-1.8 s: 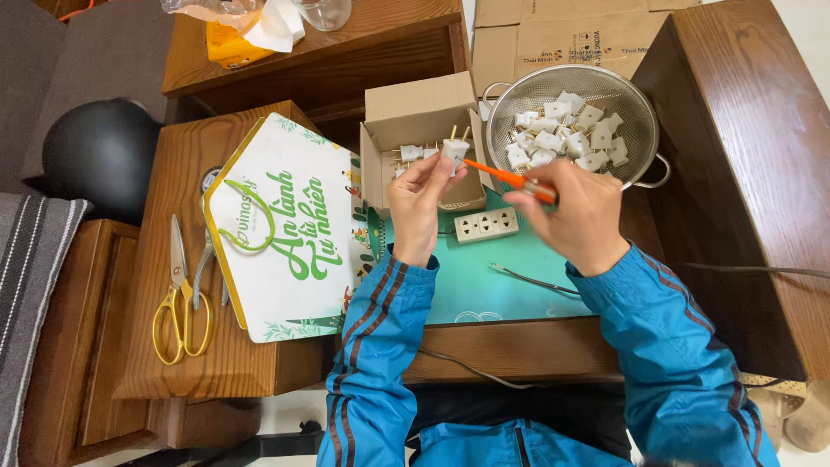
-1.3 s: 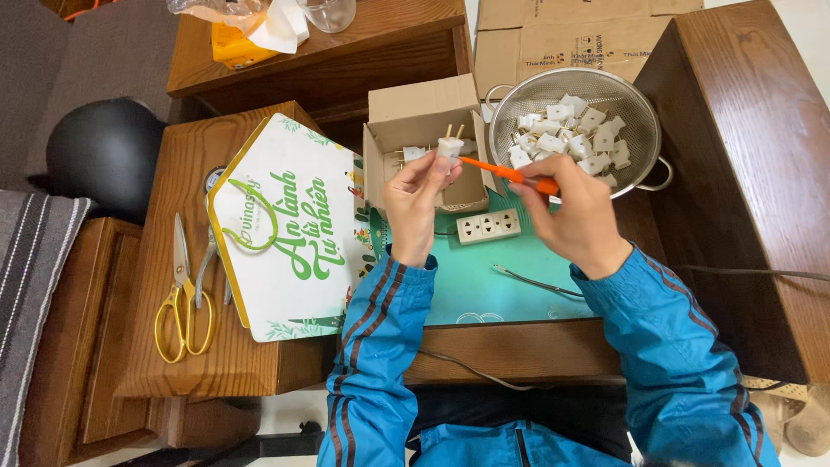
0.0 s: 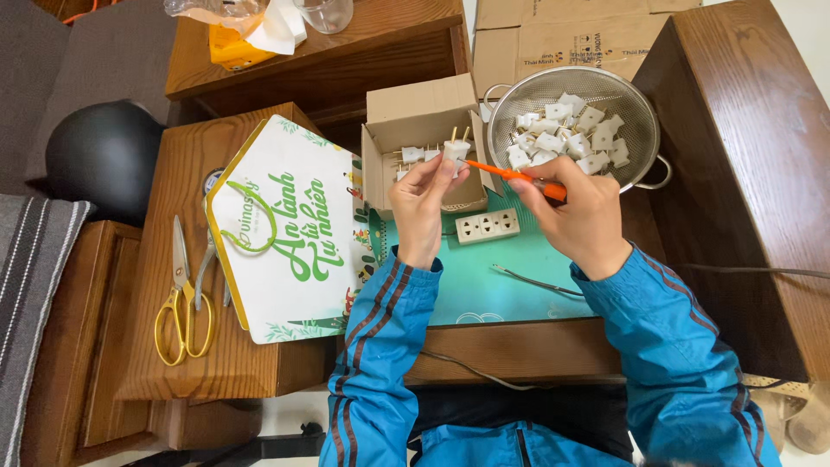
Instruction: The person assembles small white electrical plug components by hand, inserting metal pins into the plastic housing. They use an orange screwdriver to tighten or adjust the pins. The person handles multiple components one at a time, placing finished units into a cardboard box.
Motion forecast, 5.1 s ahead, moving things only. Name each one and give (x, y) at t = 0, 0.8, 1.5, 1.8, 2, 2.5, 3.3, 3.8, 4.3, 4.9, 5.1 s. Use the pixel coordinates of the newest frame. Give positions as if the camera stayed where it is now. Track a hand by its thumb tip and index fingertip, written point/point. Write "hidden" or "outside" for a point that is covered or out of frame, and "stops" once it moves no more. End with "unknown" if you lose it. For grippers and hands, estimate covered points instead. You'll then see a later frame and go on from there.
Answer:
orange screwdriver: (519, 178) (506, 178) (516, 181) (508, 184) (509, 184) (506, 182) (517, 181) (517, 182) (518, 181) (531, 167) (560, 144)
white two-pin plug: (455, 152) (459, 154) (457, 154) (454, 155) (454, 155) (454, 154) (457, 153) (456, 155) (456, 156) (411, 144) (386, 141)
left hand: (451, 163)/(449, 152) (455, 165)/(453, 156) (454, 165)/(452, 157) (445, 162)/(450, 156) (444, 162)/(450, 156) (449, 162)/(451, 155) (459, 168)/(453, 159) (459, 172)/(453, 161) (459, 171)/(451, 159) (405, 154)/(406, 143) (374, 147)/(377, 136)
right hand: (519, 181)/(529, 172) (519, 177)/(517, 177) (514, 181)/(512, 174) (516, 182)/(509, 177) (516, 182)/(511, 177) (512, 184)/(512, 179) (515, 180)/(508, 178) (519, 181)/(512, 177) (518, 179)/(511, 175) (529, 166)/(522, 160) (558, 145)/(551, 137)

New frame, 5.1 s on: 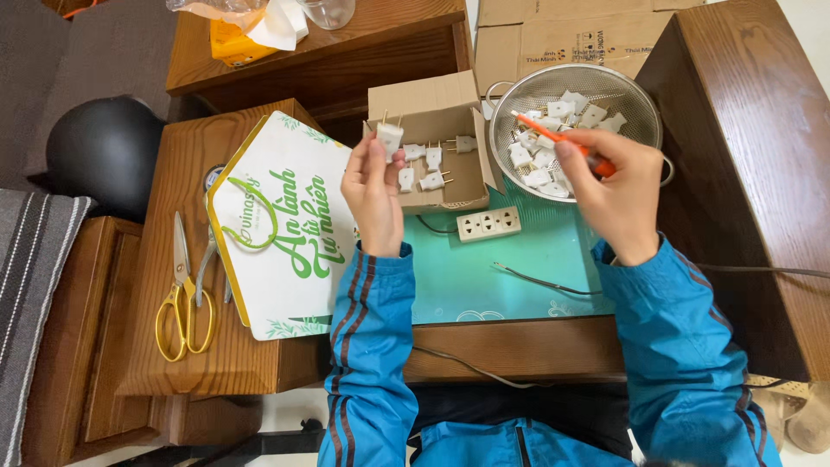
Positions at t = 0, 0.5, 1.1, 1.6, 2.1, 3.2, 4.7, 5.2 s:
orange screwdriver: (563, 141) (564, 140) (572, 138) (499, 222) hidden (442, 253) stops
white two-pin plug: (388, 137) (420, 145) (447, 170) (467, 188) stops
left hand: (376, 144)/(379, 132) (413, 155)/(414, 136) (473, 191)/(472, 187) (410, 171)/(434, 192) (420, 175)/(434, 153) (408, 185)/(433, 202) (503, 271)/(501, 268) (503, 281)/(502, 275)
right hand: (561, 143)/(554, 135) (562, 139)/(559, 133) (567, 137)/(565, 130) (503, 228)/(493, 220) (443, 265)/(442, 256) (569, 160)/(578, 155) (567, 174)/(579, 167) (567, 180)/(573, 168)

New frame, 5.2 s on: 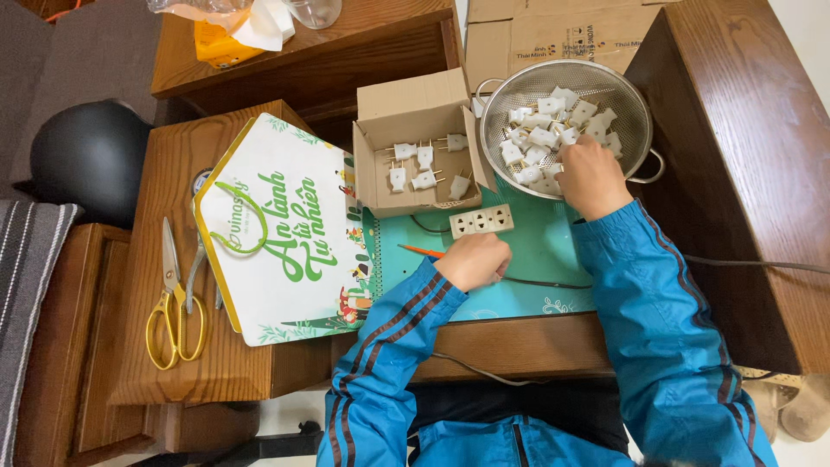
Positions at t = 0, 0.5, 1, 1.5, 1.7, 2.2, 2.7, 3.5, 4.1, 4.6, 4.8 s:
orange screwdriver: (428, 253) (428, 253) (428, 253) (431, 256) (433, 257) (528, 143) (534, 135) (522, 143) (518, 151) stops
white two-pin plug: hidden (501, 158) (437, 158) (383, 145) (387, 148) (382, 152) (413, 161) (421, 164) stops
left hand: (497, 279)/(496, 274) (426, 193)/(434, 137) (444, 171)/(433, 144) (385, 155)/(363, 126) (403, 160)/(371, 131) (381, 160)/(355, 125) (406, 168)/(408, 135) (419, 169)/(418, 139) stops
right hand: (559, 177)/(564, 165) (519, 152)/(521, 120) (491, 170)/(482, 144) (447, 268)/(444, 250) (444, 261)/(445, 253) (542, 153)/(534, 137) (548, 148)/(542, 130) (535, 153)/(530, 133) (527, 161)/(522, 142) stops

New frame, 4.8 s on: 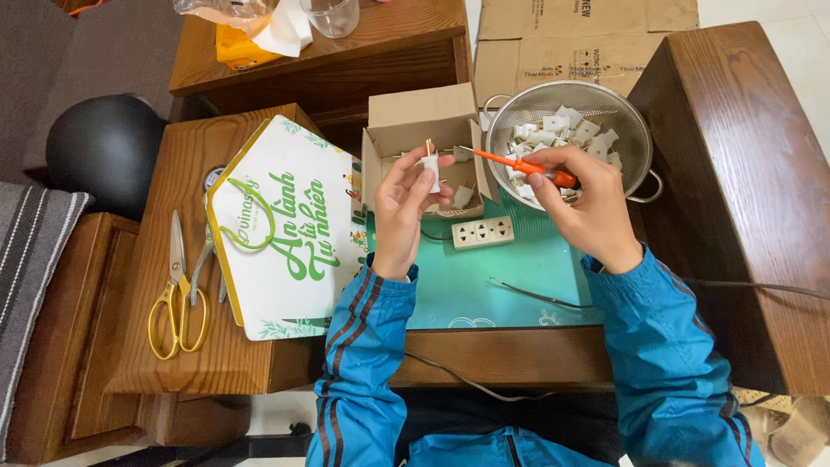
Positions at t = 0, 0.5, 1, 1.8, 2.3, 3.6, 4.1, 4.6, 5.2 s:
right hand: (529, 174)/(524, 158) (527, 175)/(520, 159) (527, 176)/(519, 160) (523, 182)/(512, 170) (525, 180)/(515, 169) (545, 165)/(536, 154) (537, 173)/(526, 161) (542, 169)/(533, 154) (538, 169)/(533, 152)

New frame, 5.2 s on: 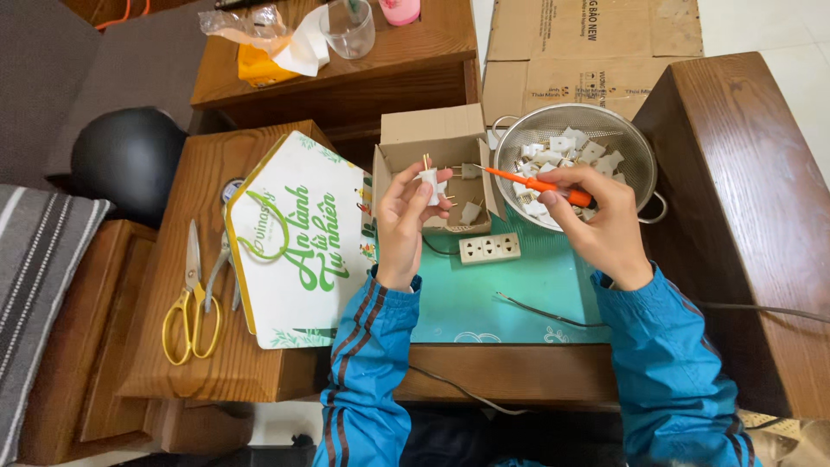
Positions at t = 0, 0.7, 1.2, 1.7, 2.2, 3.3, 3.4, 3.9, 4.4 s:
orange screwdriver: (537, 184) (553, 174) (542, 192) (552, 235) (551, 238) (545, 240) (549, 242) (545, 245) (527, 207)
white two-pin plug: (429, 183) (451, 192) (442, 193) (438, 232) (447, 240) (456, 241) (454, 243) (446, 238) (444, 215)
left hand: (427, 187)/(428, 161) (449, 194)/(451, 169) (440, 195)/(442, 170) (436, 234)/(435, 211) (445, 244)/(447, 220) (454, 246)/(456, 223) (454, 246)/(456, 224) (445, 242)/(447, 220) (439, 218)/(443, 196)
right hand: (544, 192)/(540, 176) (561, 183)/(557, 167) (547, 199)/(543, 183) (552, 240)/(554, 225) (554, 242)/(551, 232) (549, 250)/(550, 238) (553, 250)/(553, 237) (549, 252)/(548, 241) (535, 212)/(532, 197)

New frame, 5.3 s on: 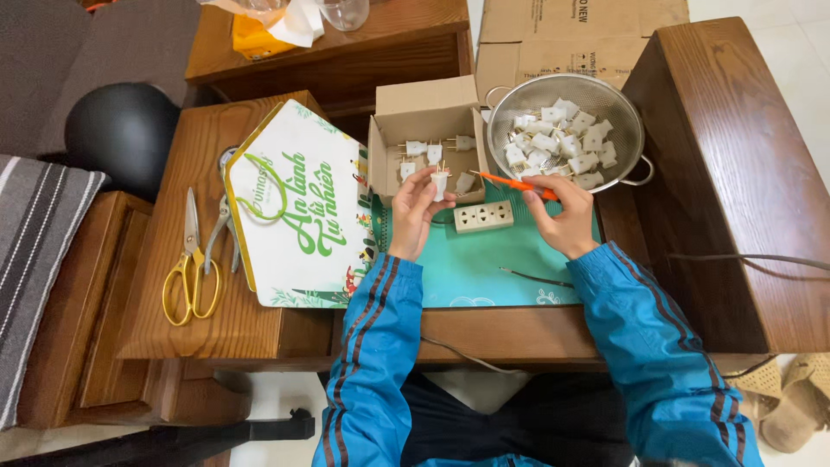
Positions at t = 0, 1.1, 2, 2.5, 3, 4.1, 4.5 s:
orange screwdriver: (517, 184) (514, 187) (509, 193) (495, 201) stops
left hand: (433, 186)/(435, 169) (426, 185)/(430, 171) (448, 195)/(441, 171) (450, 196)/(439, 169) (452, 197)/(442, 172) (456, 197)/(443, 182) (457, 199)/(447, 188)
right hand: (526, 189)/(524, 179) (523, 189)/(520, 180) (515, 197)/(511, 187) (503, 206)/(503, 196) (505, 201)/(502, 194) (514, 202)/(508, 193) (510, 205)/(504, 200)

